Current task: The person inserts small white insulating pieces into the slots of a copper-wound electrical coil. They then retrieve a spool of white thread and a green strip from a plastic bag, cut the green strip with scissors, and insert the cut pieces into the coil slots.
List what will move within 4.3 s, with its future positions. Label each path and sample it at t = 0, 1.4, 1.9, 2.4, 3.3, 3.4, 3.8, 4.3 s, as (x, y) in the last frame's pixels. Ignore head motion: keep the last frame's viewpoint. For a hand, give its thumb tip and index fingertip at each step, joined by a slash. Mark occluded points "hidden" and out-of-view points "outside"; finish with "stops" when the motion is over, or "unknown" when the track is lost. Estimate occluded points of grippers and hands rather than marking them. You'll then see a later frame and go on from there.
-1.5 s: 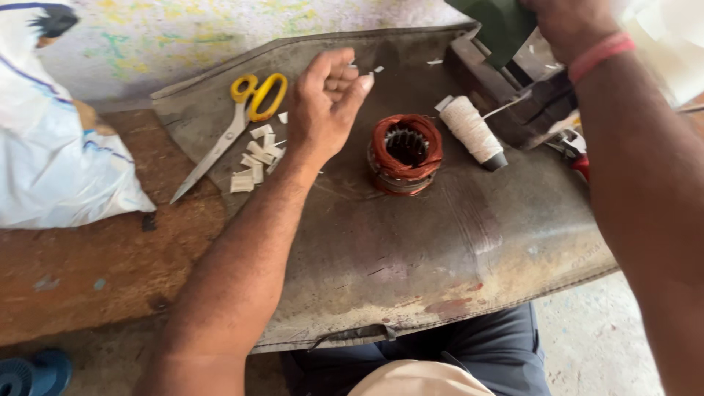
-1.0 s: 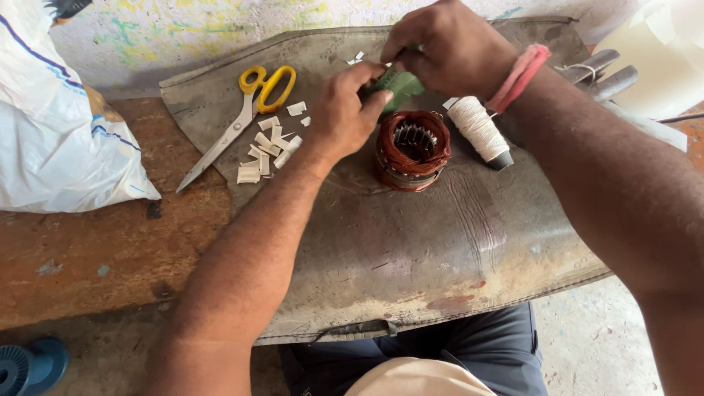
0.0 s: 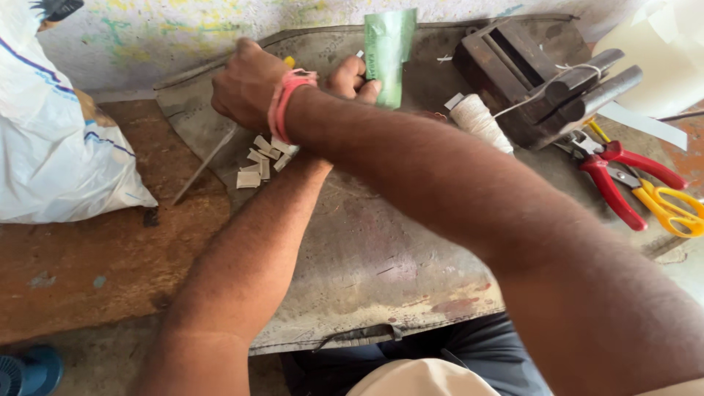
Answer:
large yellow-handled scissors: (229, 134) (459, 64) (445, 66) stops
green insulation sheet: (387, 55) hidden outside outside outside outside outside outside
right hand: (236, 106)/(253, 102) (488, 105)/(432, 64) (464, 113)/(425, 61) (461, 117)/(425, 62) stops

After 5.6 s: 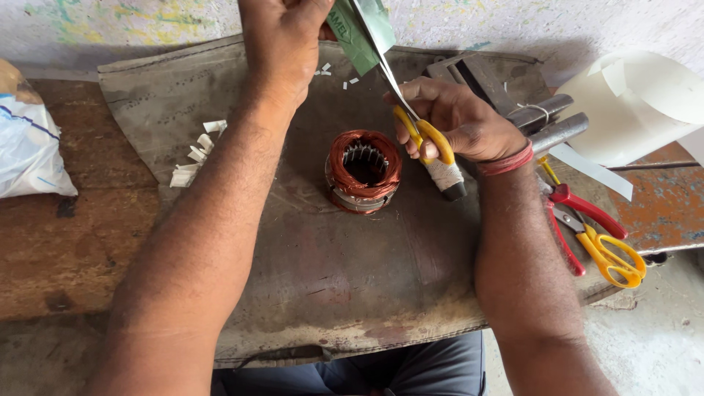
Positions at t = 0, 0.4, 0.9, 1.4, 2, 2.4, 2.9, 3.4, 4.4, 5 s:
large yellow-handled scissors: (405, 105) (414, 132) (426, 153) (428, 149) (428, 152) (427, 152) (439, 146) (432, 149) stops
green insulation sheet: (361, 31) (388, 53) (406, 67) (414, 70) (411, 71) (409, 72) (354, 42) (355, 31) (395, 49) (394, 50)
left hand: outside (363, 14)/(359, 21) (393, 46)/(385, 48) (405, 48)/(399, 45) (398, 50)/(393, 53) (398, 56)/(389, 56) (352, 88)/(354, 58) outside (389, 20)/(383, 24) (387, 18)/(383, 28)
right hand: (427, 157)/(391, 99) (441, 184)/(404, 130) (439, 207)/(418, 147) (446, 202)/(418, 145) (446, 205)/(417, 149) (445, 207)/(418, 151) (459, 198)/(429, 142) (470, 202)/(418, 151) (450, 205)/(418, 146) (442, 208)/(416, 145)

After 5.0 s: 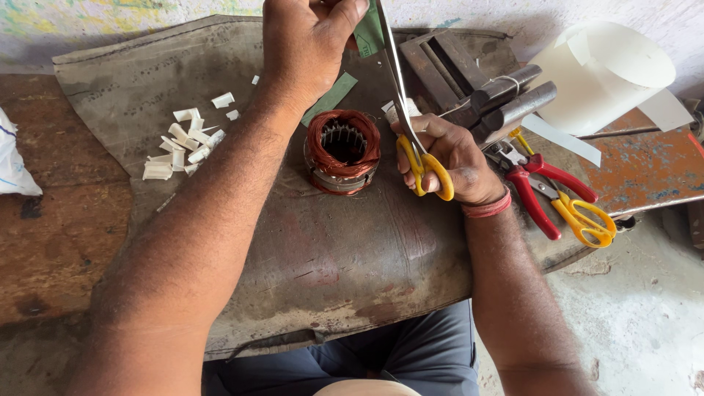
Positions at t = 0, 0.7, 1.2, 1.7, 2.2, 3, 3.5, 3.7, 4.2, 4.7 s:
green insulation sheet: (370, 29) (373, 33) (371, 33) (366, 26) (365, 28) (364, 26) (368, 44) (365, 44) (389, 53) (391, 55)
left hand: outside/(357, 6) outside/(361, 8) outside/(361, 8) outside/(351, 7) outside/(349, 13) outside/(355, 2) outside/(341, 19) outside/(344, 11) (373, 12)/(366, 24) (378, 21)/(374, 27)

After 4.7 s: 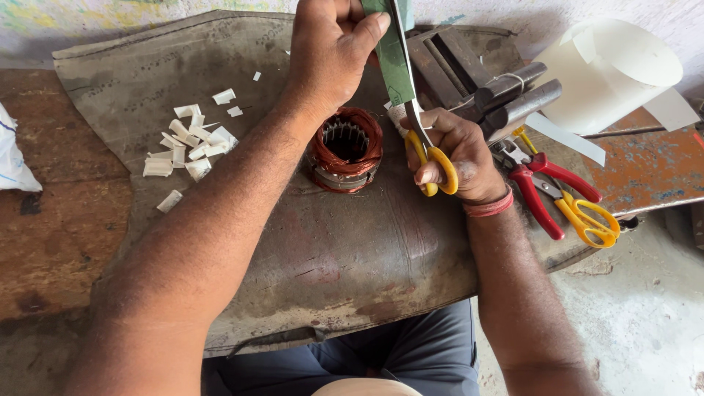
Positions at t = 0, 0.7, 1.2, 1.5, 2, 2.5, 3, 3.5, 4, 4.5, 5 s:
large yellow-handled scissors: (416, 123) (414, 117) (414, 87) (409, 74) (414, 95) (411, 90) (423, 88) (414, 88) (395, 64) (391, 95) (393, 78)
green insulation sheet: (395, 53) (366, 44) (346, 8) hidden hidden hidden (357, 19) hidden hidden hidden (414, 41)
left hand: (382, 18)/(378, 24) outside/(343, 4) outside/(323, 14) outside/(338, 19) (369, 4)/(357, 23) (375, 17)/(369, 17) (370, 24)/(365, 23) (391, 68)/(396, 41) (362, 45)/(372, 26) (364, 4)/(371, 36) (378, 41)/(362, 35)
right hand: (421, 178)/(406, 125) (420, 167)/(408, 119) (422, 103)/(426, 93) (428, 102)/(432, 95) (433, 128)/(424, 110) (425, 139)/(424, 120) (421, 103)/(434, 99) (411, 51)/(412, 52) (386, 87)/(393, 30) (400, 95)/(407, 29) (402, 47)/(401, 42)

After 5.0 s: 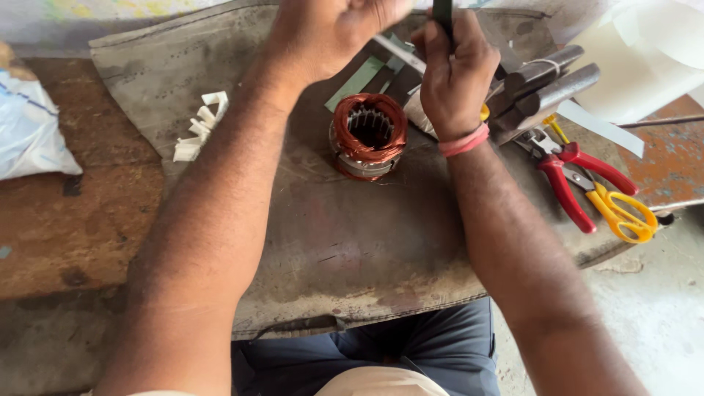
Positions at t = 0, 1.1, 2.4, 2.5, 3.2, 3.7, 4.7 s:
green insulation sheet: (442, 15) (417, 27) (414, 26) (416, 29) (418, 26) (429, 16) (382, 53)
copper-wound stator coil: (368, 135) (376, 139) (380, 138) (382, 138) (381, 137) (375, 130) (361, 118)
left hand: (405, 16)/(388, 11) (376, 186)/(370, 181) (374, 171)/(370, 160) (376, 162)/(370, 146) (351, 146)/(377, 125) (387, 180)/(372, 150) (323, 63)/(331, 80)
right hand: (429, 23)/(428, 17) (421, 43)/(427, 39) (419, 45)/(428, 42) (420, 45)/(428, 43) (422, 46)/(432, 40) (435, 35)/(437, 29) (381, 107)/(391, 84)

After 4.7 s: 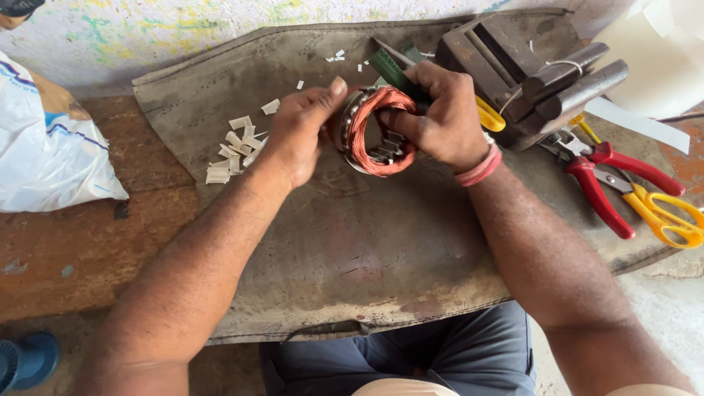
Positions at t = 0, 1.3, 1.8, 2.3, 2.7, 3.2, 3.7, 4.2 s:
green insulation sheet: (391, 69) (377, 87) (308, 61) (317, 67) (299, 51) (312, 55) (318, 70) (318, 118)
copper-wound stator coil: (374, 131) (384, 149) (380, 154) (374, 153) (377, 150) (371, 141) (367, 137) (370, 129)
left hand: (336, 82)/(346, 96) (363, 104)/(360, 87) (320, 88)/(320, 91) (327, 97)/(317, 103) (313, 79)/(308, 88) (320, 84)/(312, 91) (335, 111)/(322, 126) (345, 149)/(331, 159)
right hand: (391, 120)/(402, 97) (381, 87)/(384, 66) (366, 139)/(345, 109) (356, 180)/(351, 143) (351, 163)/(365, 111) (374, 196)/(379, 150) (375, 166)/(382, 145) (375, 156)/(383, 137)

